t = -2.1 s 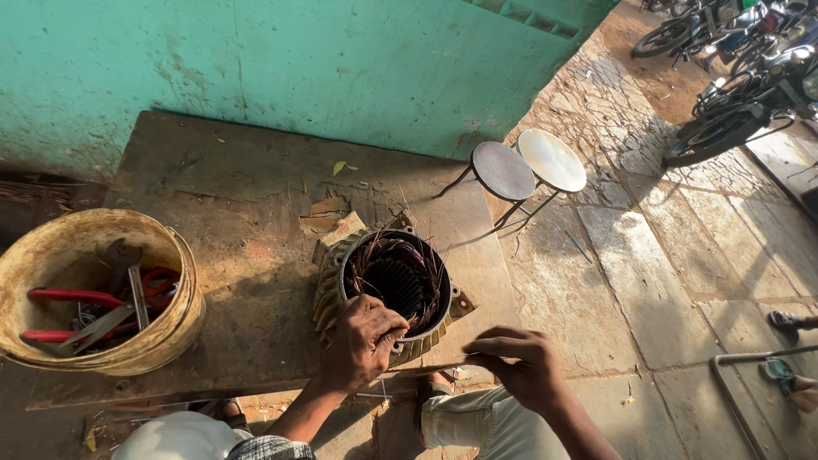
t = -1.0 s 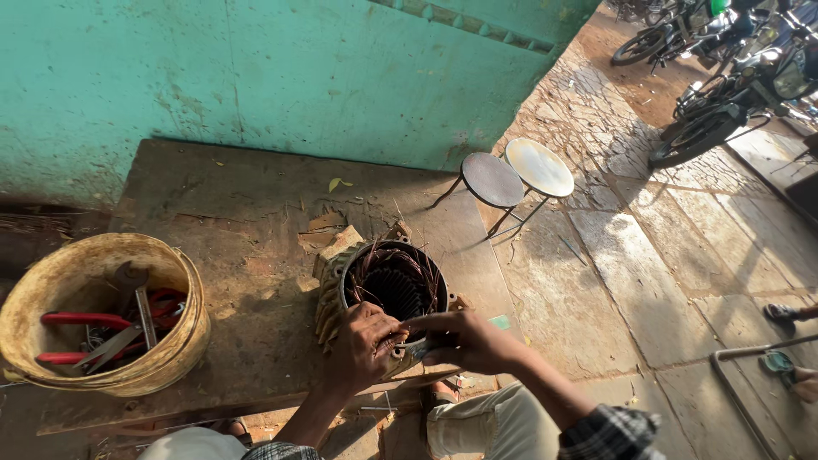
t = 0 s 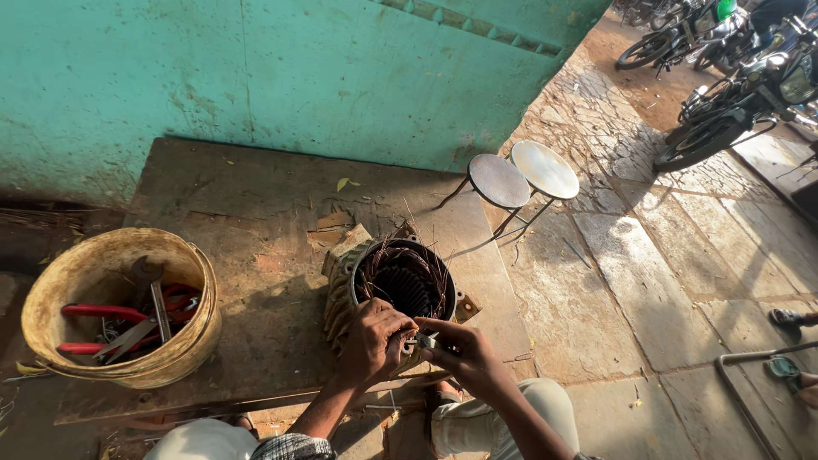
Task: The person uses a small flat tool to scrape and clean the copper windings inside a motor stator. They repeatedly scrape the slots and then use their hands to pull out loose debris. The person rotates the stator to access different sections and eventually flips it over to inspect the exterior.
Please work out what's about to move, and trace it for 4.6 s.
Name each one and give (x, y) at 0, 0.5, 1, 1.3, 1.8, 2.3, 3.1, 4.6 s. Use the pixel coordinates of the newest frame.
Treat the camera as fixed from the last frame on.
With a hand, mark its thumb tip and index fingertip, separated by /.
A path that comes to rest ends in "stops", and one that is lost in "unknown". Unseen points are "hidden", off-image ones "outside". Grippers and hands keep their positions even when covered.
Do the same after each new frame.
flat metal scraper blade with green handle: (441, 345) (534, 280) (418, 394) (418, 391) (495, 354) (502, 338) (508, 325) (454, 356)
left hand: (407, 332)/(412, 325) (411, 332)/(412, 327) (413, 332)/(413, 328) (415, 336)/(413, 329) stops
right hand: (422, 355)/(417, 322) (532, 290)/(528, 260) (419, 340)/(443, 321) (421, 333)/(440, 315) (452, 344)/(457, 304) (447, 374)/(436, 352) (501, 362)/(476, 343) (443, 338)/(460, 312)

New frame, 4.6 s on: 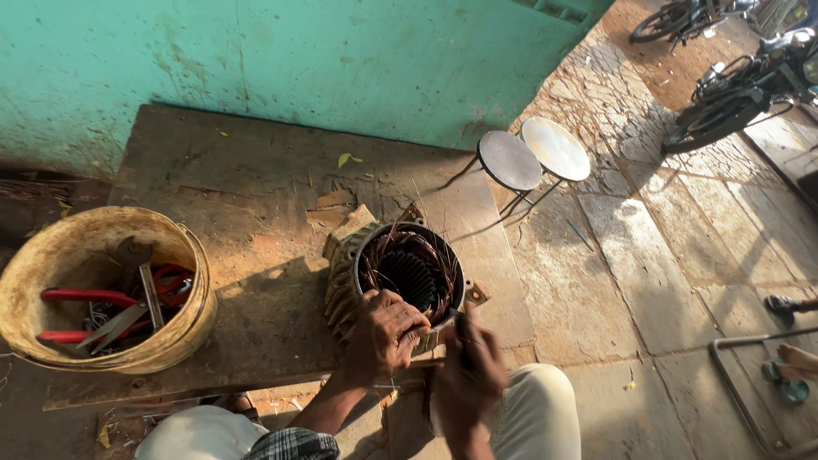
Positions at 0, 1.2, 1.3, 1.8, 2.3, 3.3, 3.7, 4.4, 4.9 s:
flat metal scraper blade with green handle: (464, 351) (490, 353) (490, 353) (489, 348) (493, 343) (490, 345) (492, 345) (489, 345) (473, 330)
left hand: (426, 332)/(426, 326) (429, 317)/(430, 310) (431, 317)/(432, 306) (438, 312)/(437, 304) (411, 305)/(406, 297) (451, 306)/(446, 306) (423, 307)/(439, 303) (414, 313)/(434, 315) (432, 320)/(429, 308)
right hand: (453, 332)/(472, 306) (468, 342)/(484, 318) (468, 343)/(483, 318) (471, 341)/(487, 318) (479, 336)/(495, 314) (476, 339)/(494, 317) (478, 340)/(497, 318) (476, 340)/(494, 319) (454, 319)/(450, 310)

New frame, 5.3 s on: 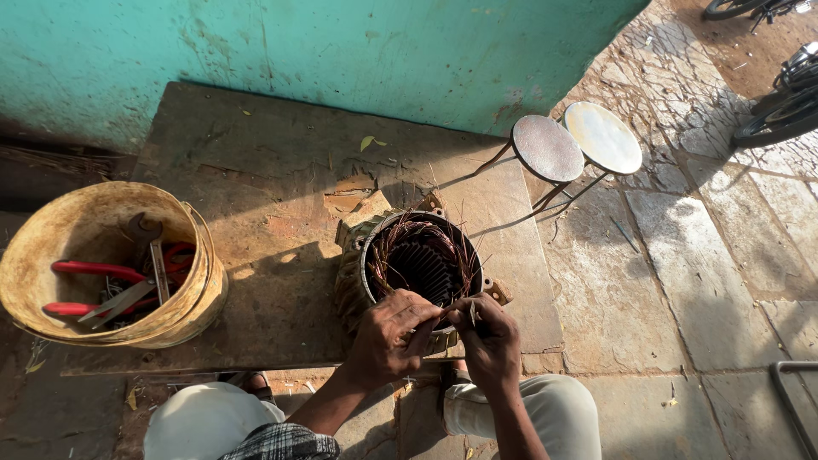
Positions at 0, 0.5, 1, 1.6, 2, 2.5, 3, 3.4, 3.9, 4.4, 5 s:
flat metal scraper blade with green handle: (477, 322) (476, 321) (482, 322) (477, 344) (471, 350) (485, 346) (466, 369) (448, 346) (434, 332) (475, 338) (516, 305)
left hand: (435, 350)/(438, 308) (429, 319)/(431, 312) (430, 320)/(428, 313) (431, 309)/(430, 303) (439, 306)/(430, 308) (420, 286)/(420, 278) (399, 283)/(382, 251) (425, 323)/(421, 316) (422, 328)/(421, 325) stops
right hand: (451, 312)/(451, 311) (452, 312)/(453, 309) (453, 309)/(453, 303) (480, 338)/(473, 324) (474, 350)/(466, 342) (476, 347)/(474, 336) (471, 357)/(457, 335) (436, 350)/(444, 309) (429, 336)/(429, 308) (466, 346)/(457, 315) (512, 315)/(495, 289)

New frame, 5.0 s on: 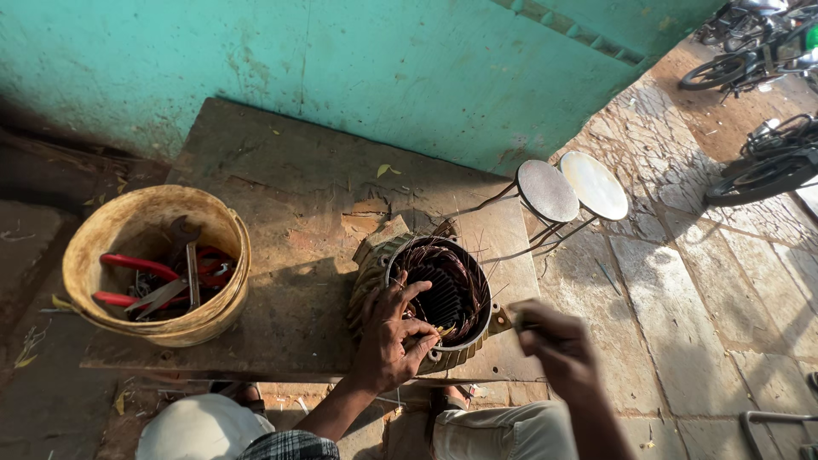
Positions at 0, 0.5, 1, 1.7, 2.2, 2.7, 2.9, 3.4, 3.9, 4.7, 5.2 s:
flat metal scraper blade with green handle: (527, 325) (487, 347) (498, 302) (528, 350) (452, 392) (448, 391) (434, 389) (531, 374) (457, 352) (489, 348) (474, 317)
right hand: (523, 334)/(508, 310) (443, 340)/(447, 309) (455, 345)/(440, 324) (531, 350)/(514, 344) (453, 359)/(454, 332) (450, 371)/(459, 342) (443, 354)/(448, 327) (518, 369)/(530, 342) (446, 343)/(466, 319) (457, 364)/(448, 335) (444, 358)/(421, 346)

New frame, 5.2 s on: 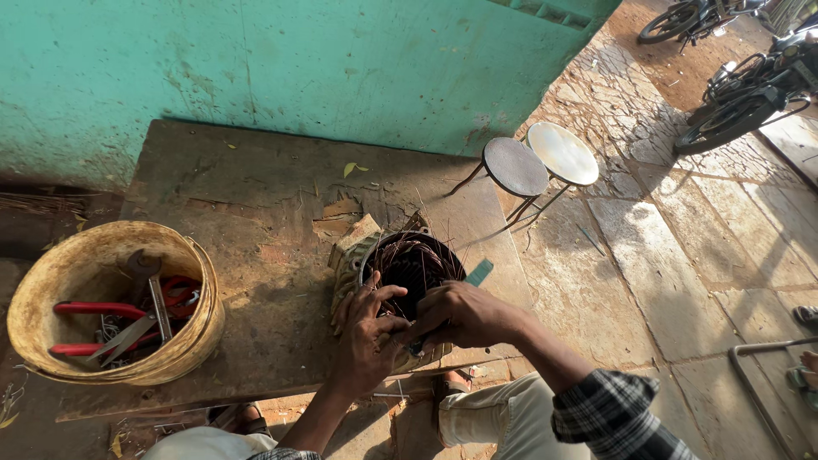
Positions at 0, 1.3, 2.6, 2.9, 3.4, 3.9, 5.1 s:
flat metal scraper blade with green handle: (450, 304) (473, 359) (468, 327) (491, 338) (442, 285) (483, 351) (422, 384)
right hand: (425, 350)/(401, 342) (455, 345)/(493, 317) (430, 344)/(420, 305) (450, 369)/(438, 350) (430, 351)/(402, 347) (482, 348)/(470, 321) (426, 351)/(435, 319)

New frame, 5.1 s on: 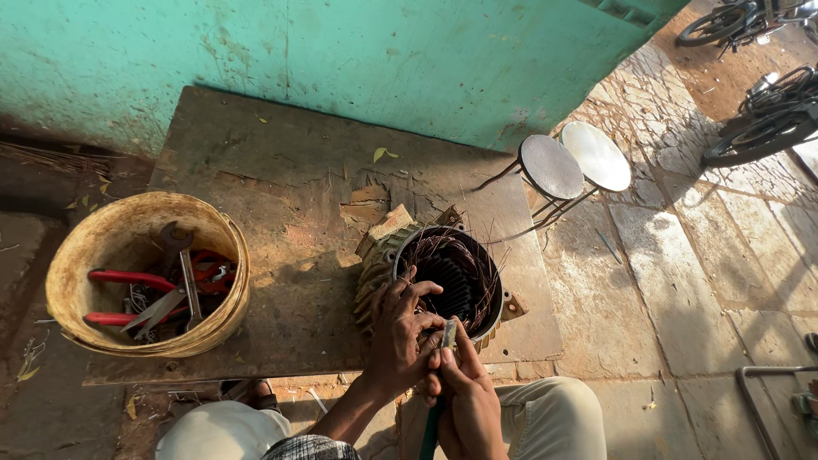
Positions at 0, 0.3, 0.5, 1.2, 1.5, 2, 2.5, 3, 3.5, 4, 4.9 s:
flat metal scraper blade with green handle: (438, 387) (542, 380) (513, 368) (554, 272) (482, 367) (453, 334) (499, 359) (522, 326) (596, 344) (542, 334) (540, 325)
left hand: (446, 332)/(441, 328) (445, 332)/(442, 335) (443, 329)/(440, 334) (437, 334)/(436, 335) (438, 333)/(436, 335) (440, 336)/(437, 330) (437, 339)/(432, 341) (436, 344)/(437, 345) (443, 344)/(440, 342) (449, 324)/(439, 327) (445, 328)/(445, 330)
right hand: (446, 355)/(456, 322) (527, 379)/(538, 332) (506, 373)/(500, 315) (560, 289)/(535, 262) (457, 363)/(485, 324) (444, 333)/(468, 310) (456, 352)/(475, 313) (473, 356)/(459, 339) (560, 352)/(567, 337) (550, 315)/(553, 296) (543, 306)/(547, 287)

